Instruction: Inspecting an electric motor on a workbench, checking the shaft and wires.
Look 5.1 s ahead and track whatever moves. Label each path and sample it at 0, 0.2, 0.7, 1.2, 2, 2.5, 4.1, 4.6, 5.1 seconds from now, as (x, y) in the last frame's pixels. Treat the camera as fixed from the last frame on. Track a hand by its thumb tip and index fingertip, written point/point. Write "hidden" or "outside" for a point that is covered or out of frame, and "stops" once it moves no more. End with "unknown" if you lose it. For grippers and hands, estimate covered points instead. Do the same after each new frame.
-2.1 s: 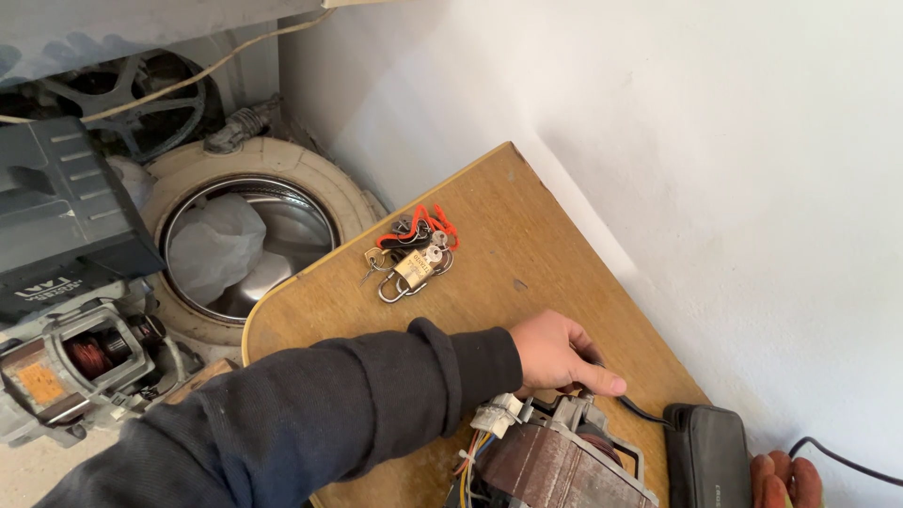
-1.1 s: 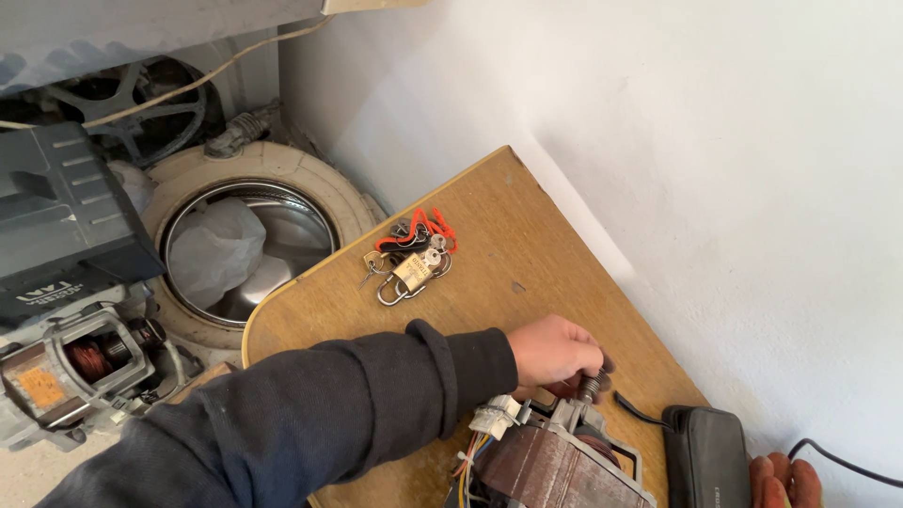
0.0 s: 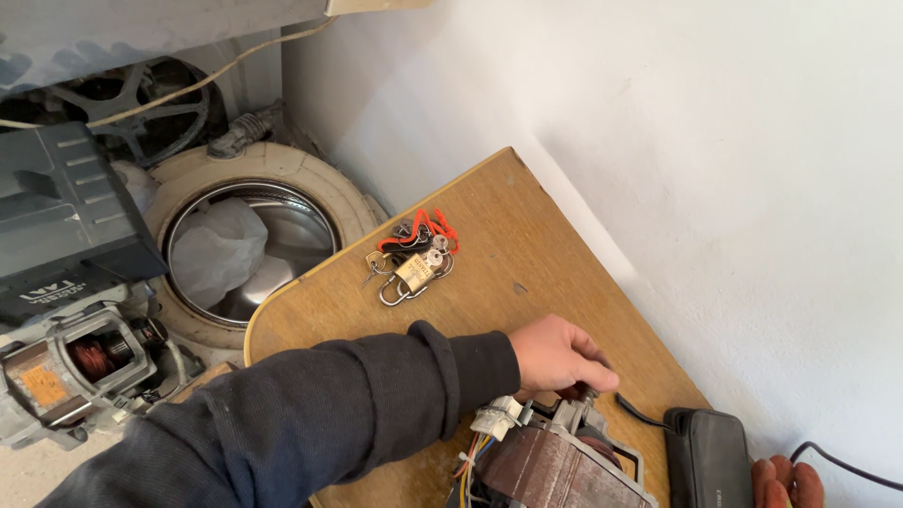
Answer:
left hand: (613, 382)/(607, 377) (606, 367)/(609, 373) (605, 362)/(605, 370) (614, 376)/(605, 374) (605, 376)/(606, 374) (605, 374)/(604, 375) (608, 384)/(601, 382) (611, 383)/(609, 379) (608, 373)/(603, 374)
right hand: (781, 475)/(791, 485) (781, 476)/(789, 479) (771, 473)/(776, 468) (783, 469)/(786, 467) (776, 464)/(776, 470) stops

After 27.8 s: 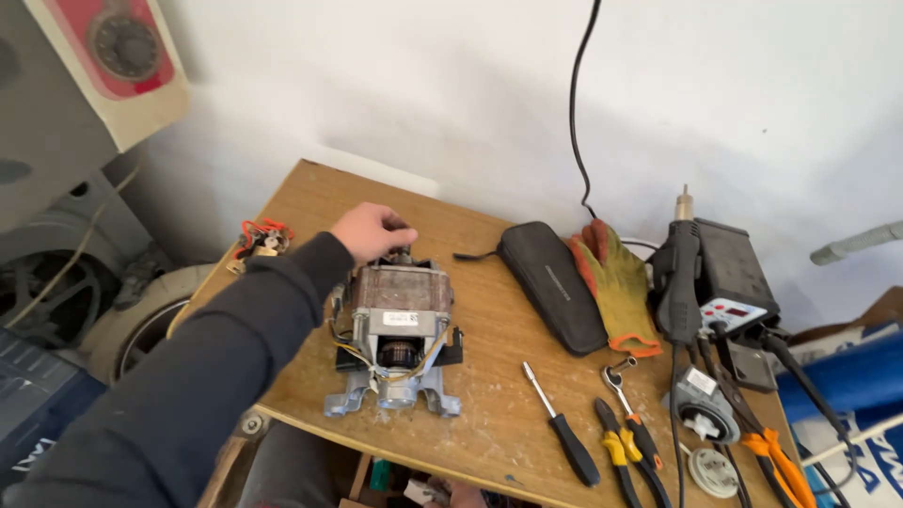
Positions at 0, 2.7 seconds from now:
ribbed metal motor shaft: (402, 253) (416, 291)
left hand: (413, 231)/(407, 230) (438, 281)/(427, 293)

